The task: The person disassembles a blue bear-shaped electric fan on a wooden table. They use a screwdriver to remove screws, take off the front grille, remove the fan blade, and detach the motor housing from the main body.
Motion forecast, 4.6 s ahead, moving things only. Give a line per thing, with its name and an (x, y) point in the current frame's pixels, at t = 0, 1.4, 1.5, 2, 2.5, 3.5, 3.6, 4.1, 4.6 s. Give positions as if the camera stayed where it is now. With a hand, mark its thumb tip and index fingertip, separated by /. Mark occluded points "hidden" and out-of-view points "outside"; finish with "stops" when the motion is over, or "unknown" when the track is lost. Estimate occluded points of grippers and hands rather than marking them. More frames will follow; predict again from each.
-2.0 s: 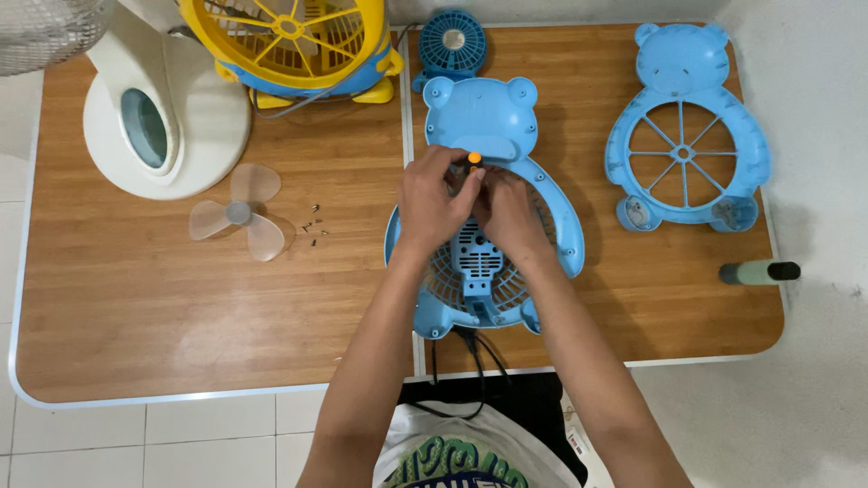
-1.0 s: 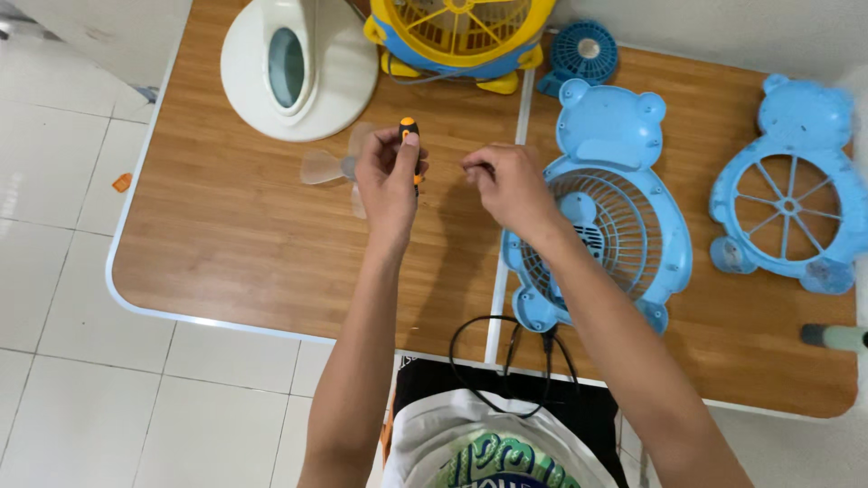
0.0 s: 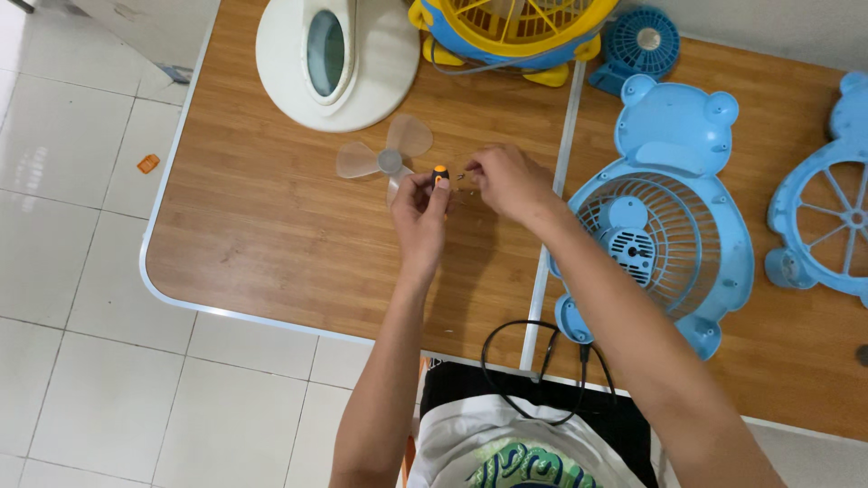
orange and black screwdriver: (441, 179) (654, 226) (657, 225) (668, 222) (672, 225) hidden hidden (661, 227) (660, 226)
blue bear fan body with rear grille and motor: (654, 224) (662, 218) (660, 216) (668, 201) (677, 203) stops
left hand: (444, 181)/(441, 180) (655, 239)/(661, 212) (658, 238)/(664, 211) (661, 233)/(679, 207) (658, 230)/(686, 210) (642, 237)/(694, 218) (654, 242)/(698, 216) (645, 234)/(693, 217) (648, 235)/(703, 218)
right hand: (485, 180)/(475, 172) (620, 286)/(640, 222) (619, 284)/(640, 222) (618, 264)/(637, 211) (648, 229)/(648, 214) (646, 239)/(647, 217) (647, 239)/(647, 216) (645, 242)/(652, 214) (642, 235)/(649, 211)

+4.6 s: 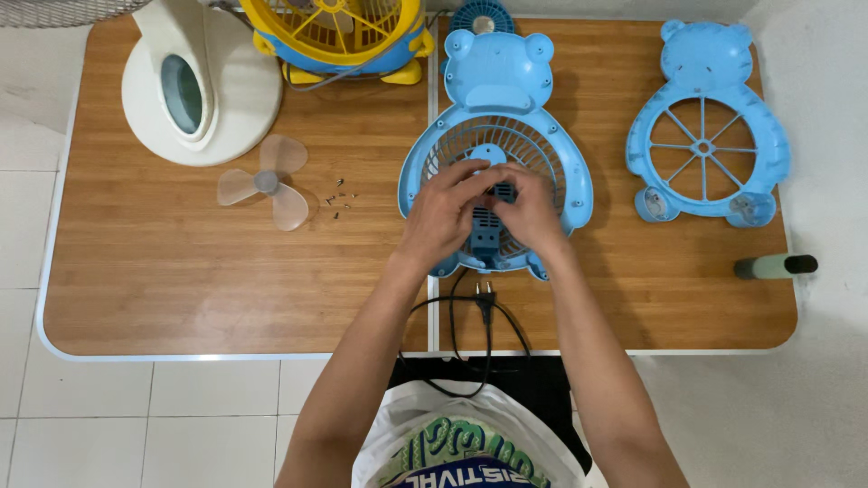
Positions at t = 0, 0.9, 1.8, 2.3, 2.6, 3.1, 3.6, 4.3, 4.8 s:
left hand: (468, 197)/(500, 170) (478, 192)/(497, 172) (482, 190)/(498, 166) (491, 195)/(500, 174) (498, 194)/(492, 169) (487, 186)/(497, 165) (498, 192)/(497, 170) (492, 189)/(496, 173) (500, 192)/(491, 172)

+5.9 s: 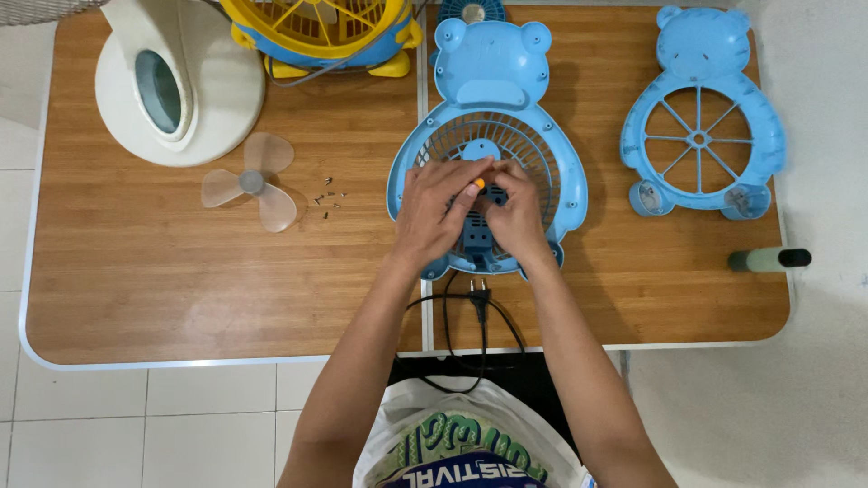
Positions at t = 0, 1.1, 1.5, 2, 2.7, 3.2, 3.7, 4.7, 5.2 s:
left hand: (476, 184)/(489, 159) (474, 187)/(485, 168) (492, 202)/(476, 174) (475, 188)/(488, 166) (479, 189)/(484, 155) (492, 198)/(477, 176) (476, 186)/(487, 165) (476, 189)/(474, 168) (477, 194)/(479, 156)

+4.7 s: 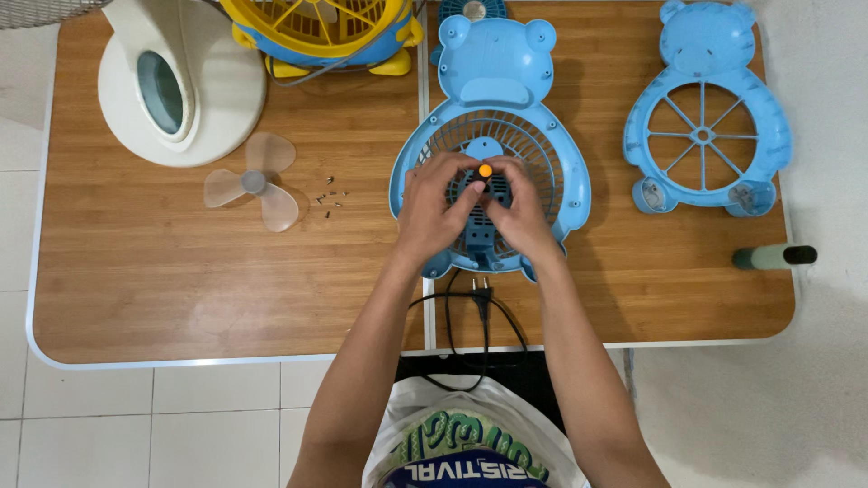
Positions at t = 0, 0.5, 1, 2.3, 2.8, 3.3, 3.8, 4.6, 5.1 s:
orange and black screwdriver: (484, 174) (487, 174) (484, 174) (432, 146) (346, 161) (283, 189) (285, 196) (422, 144) (522, 162)
long metal screw: hidden hidden hidden hidden (393, 163) (362, 174) (340, 183) stops
left hand: (479, 186)/(477, 165) (480, 191)/(482, 153) (482, 185)/(478, 164) (421, 141)/(421, 133) (325, 154)/(330, 151) (267, 184)/(270, 181) (270, 191)/(273, 189) (431, 155)/(415, 123) (518, 176)/(527, 145)
right hand: (479, 195)/(481, 170) (478, 192)/(477, 171) (487, 199)/(482, 170) (481, 183)/(485, 175) (390, 172)/(380, 162) (346, 183)/(343, 177) (336, 181)/(337, 174) (443, 185)/(429, 157) (521, 184)/(517, 168)

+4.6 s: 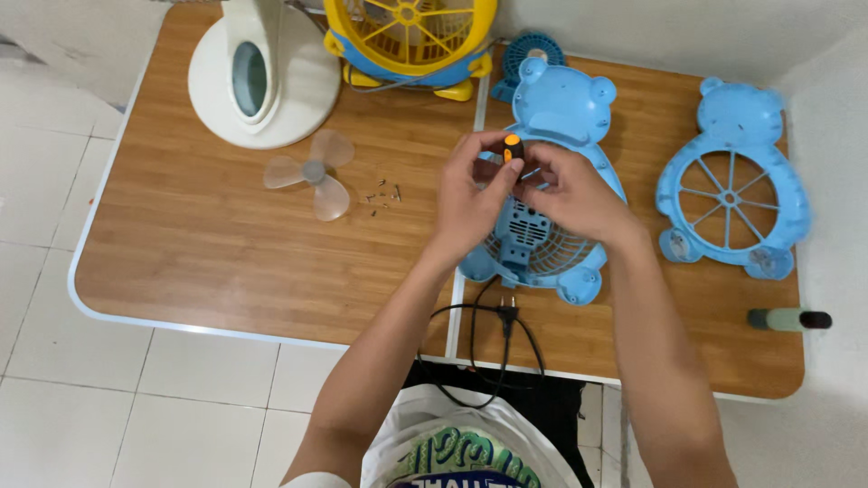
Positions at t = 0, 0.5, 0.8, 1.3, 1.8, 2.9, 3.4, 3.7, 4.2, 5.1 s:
orange and black screwdriver: (513, 152) (587, 185) (586, 198) (580, 208) stops
left hand: (518, 162)/(510, 133) (586, 195)/(602, 168) (580, 208)/(606, 183) (570, 213)/(597, 195) (576, 217)/(596, 194) (584, 220)/(585, 196) (578, 215)/(590, 190) (582, 224)/(587, 199) (582, 217)/(596, 191) (585, 214)/(583, 192)
right hand: (518, 192)/(509, 167) (580, 207)/(577, 192) (576, 215)/(580, 198) (569, 218)/(575, 201) (576, 221)/(576, 202) (576, 224)/(576, 207) (572, 219)/(580, 208) (581, 224)/(576, 202) (575, 218)/(580, 200) (575, 217)/(583, 201)

